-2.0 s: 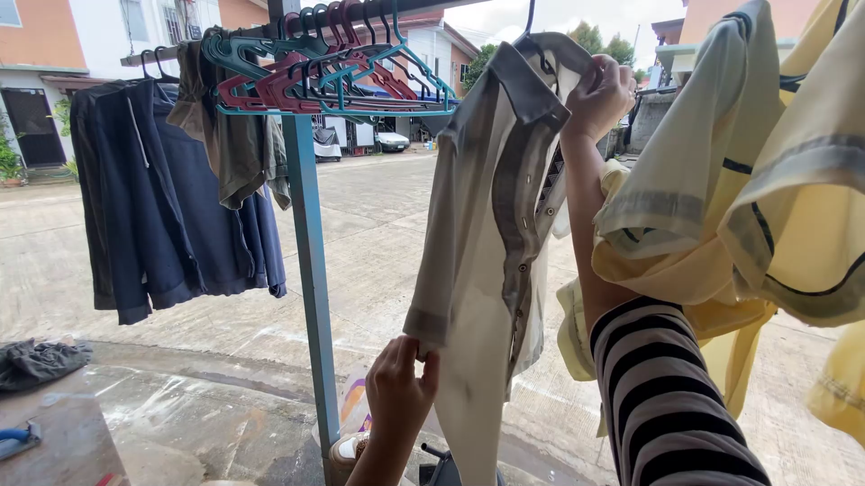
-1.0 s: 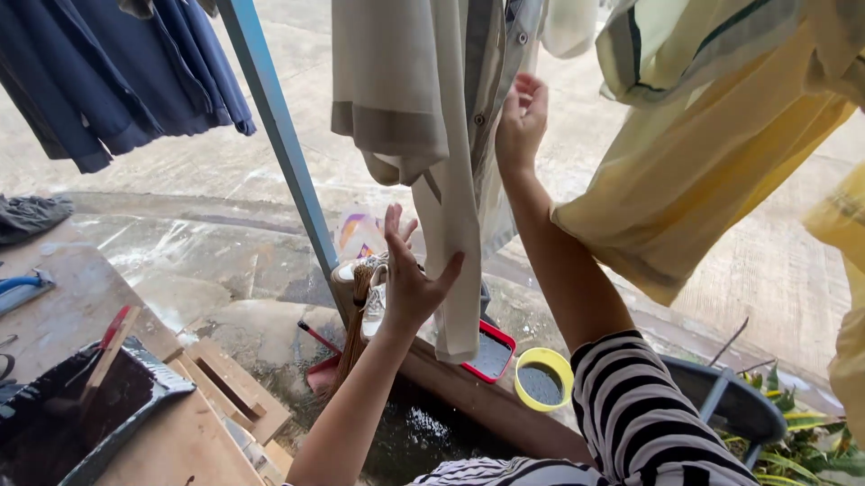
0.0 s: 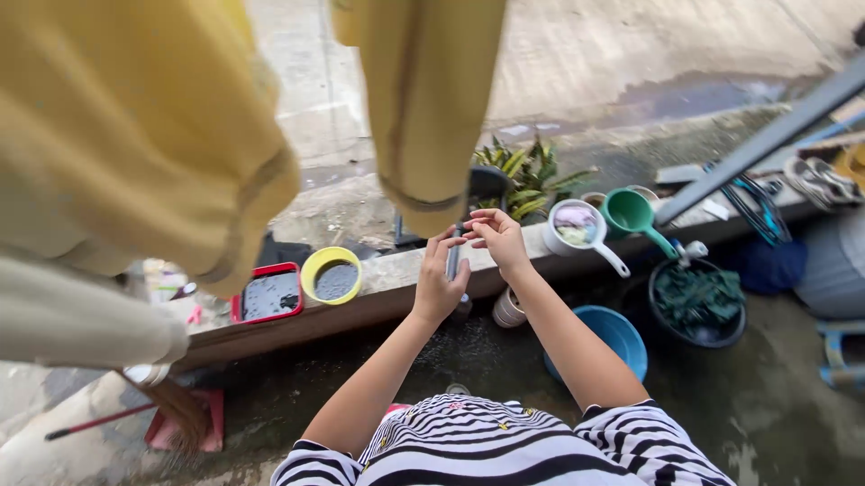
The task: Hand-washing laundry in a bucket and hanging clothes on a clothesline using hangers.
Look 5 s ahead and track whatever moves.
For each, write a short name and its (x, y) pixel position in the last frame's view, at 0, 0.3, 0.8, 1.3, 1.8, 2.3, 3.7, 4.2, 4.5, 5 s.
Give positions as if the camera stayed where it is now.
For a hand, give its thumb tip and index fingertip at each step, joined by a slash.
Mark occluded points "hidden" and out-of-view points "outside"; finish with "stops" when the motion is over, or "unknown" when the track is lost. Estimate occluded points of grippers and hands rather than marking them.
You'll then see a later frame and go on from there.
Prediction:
left hand: (466, 261)/(462, 240) (576, 279)/(580, 260) (684, 308)/(695, 297) (834, 383)/(847, 380) outside outside outside unknown
right hand: (476, 221)/(472, 214) (588, 263)/(587, 257) (758, 356)/(761, 350) outside outside outside outside unknown

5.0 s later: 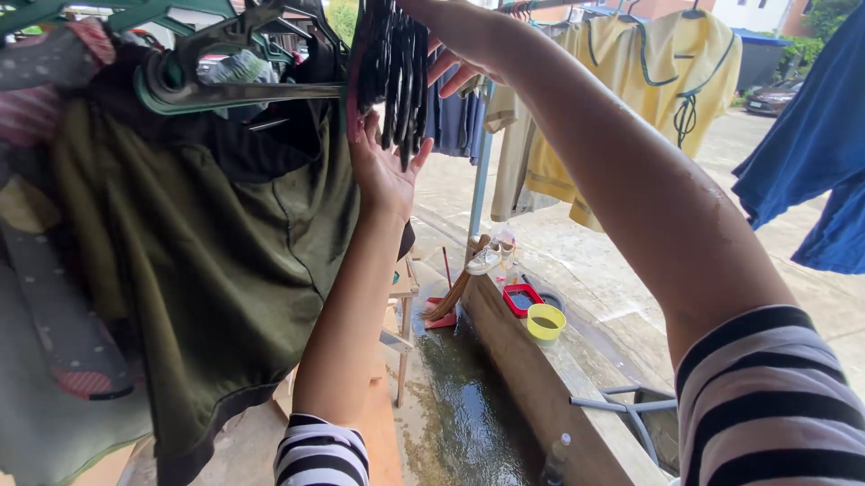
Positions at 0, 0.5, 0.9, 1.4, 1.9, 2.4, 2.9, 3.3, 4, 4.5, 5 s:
bunch of dark plastic hangers: (392, 74) (438, 107) hidden hidden hidden hidden hidden hidden hidden hidden hidden
left hand: (358, 116)/(380, 97) (424, 208)/(448, 193) (560, 354)/(582, 340) outside outside outside outside outside outside outside outside
right hand: outside/(413, 9) (474, 45)/(437, 64) (612, 309)/(603, 277) outside outside outside outside outside outside outside outside

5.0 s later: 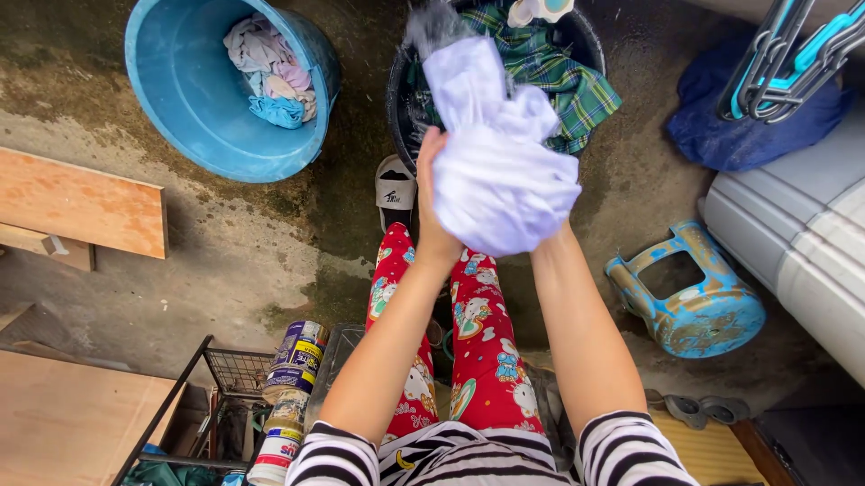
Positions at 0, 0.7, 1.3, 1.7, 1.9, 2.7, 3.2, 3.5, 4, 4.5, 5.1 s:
lavender t-shirt: (500, 169) (521, 186) (481, 169) (508, 164) (501, 168) (498, 172) (497, 131) (497, 182) (453, 227) (647, 427) hidden
left hand: (493, 187)/(457, 145) (522, 205)/(485, 151) (472, 153)/(471, 135) (477, 190)/(461, 115) (491, 181)/(473, 116) (532, 119)/(516, 103) (504, 133)/(460, 86) (473, 158)/(459, 128) (486, 192)/(429, 146) (798, 439)/(601, 155) unknown
right hand: (537, 146)/(511, 132) (591, 144)/(513, 127) (534, 148)/(535, 155) (564, 137)/(544, 131) (551, 150)/(533, 137) (466, 207)/(477, 148) (477, 193)/(528, 106) (500, 199)/(512, 146) (501, 271)/(551, 118) (712, 353)/(841, 146) unknown

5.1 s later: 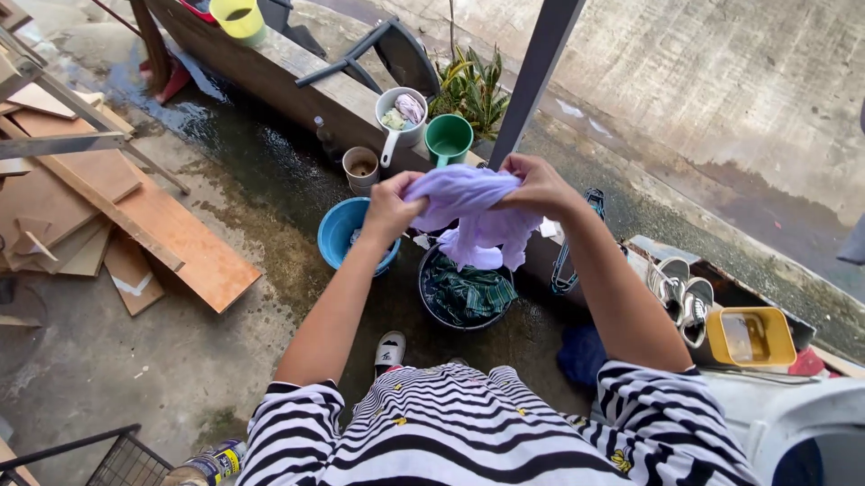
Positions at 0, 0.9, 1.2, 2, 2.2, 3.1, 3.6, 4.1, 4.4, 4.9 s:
lavender t-shirt: (476, 211) (463, 196) (428, 225) (453, 188) (432, 184) (450, 170) (457, 178) (277, 157) (130, 157) outside
left hand: (428, 198)/(426, 181) (473, 113)/(478, 131) (479, 127)/(485, 129) (427, 125)/(425, 126) (430, 106)/(429, 105) (380, 121)/(401, 101) (387, 111)/(409, 89) (164, 17)/outside outside outside
right hand: (493, 205)/(507, 183) (511, 140)/(508, 130) (465, 149)/(481, 93) (499, 101)/(487, 113) (498, 102)/(486, 101) (533, 106)/(516, 105) (539, 112)/(527, 105) (329, 69)/(310, 68) outside unknown

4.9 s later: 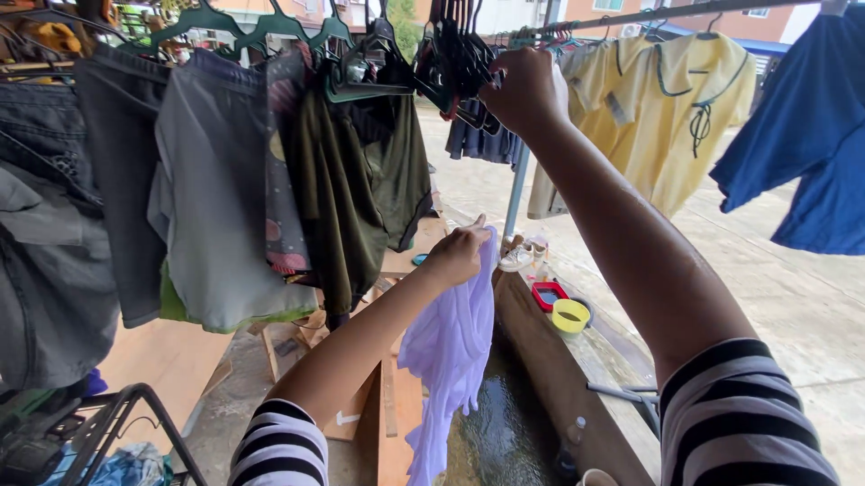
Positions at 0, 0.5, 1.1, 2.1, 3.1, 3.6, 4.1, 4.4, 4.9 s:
lavender t-shirt: (453, 337) (416, 338) (437, 353) (435, 352) (452, 386) (505, 369) (518, 342) (503, 327) (507, 311)
black plastic hanger: hidden (478, 83) (523, 221) (508, 302) (502, 291) (479, 298) (506, 270) (513, 248) (512, 227)
left hand: (475, 246)/(484, 240) (432, 242)/(439, 240) (431, 266)/(443, 252) (448, 286)/(465, 282) (506, 290)/(481, 290) (487, 300)/(476, 301) (516, 273)/(512, 267) (520, 254)/(508, 239) (465, 246)/(457, 243)
right hand: (484, 85)/(489, 69) (488, 79)/(494, 89) (602, 280)/(599, 273) (583, 332)/(580, 328) (497, 351)/(492, 343) (547, 293)/(536, 287) (549, 265)/(548, 248) (552, 260)/(552, 254) (555, 237)/(558, 237)

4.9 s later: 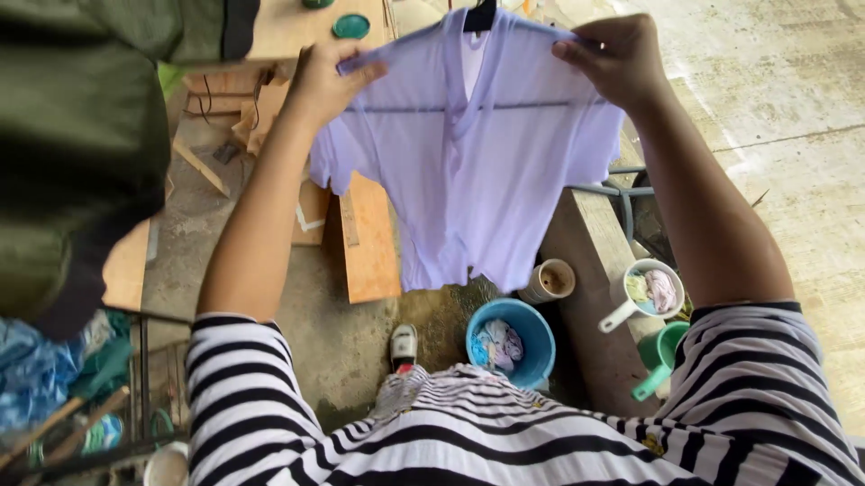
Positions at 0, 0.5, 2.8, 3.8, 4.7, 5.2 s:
lavender t-shirt: (473, 155) (482, 97) outside outside outside outside
black plastic hanger: (477, 27) outside outside hidden hidden hidden
left hand: (387, 73)/(376, 64) (401, 5)/outside outside unknown
right hand: (555, 49)/(562, 45) outside outside outside outside outside

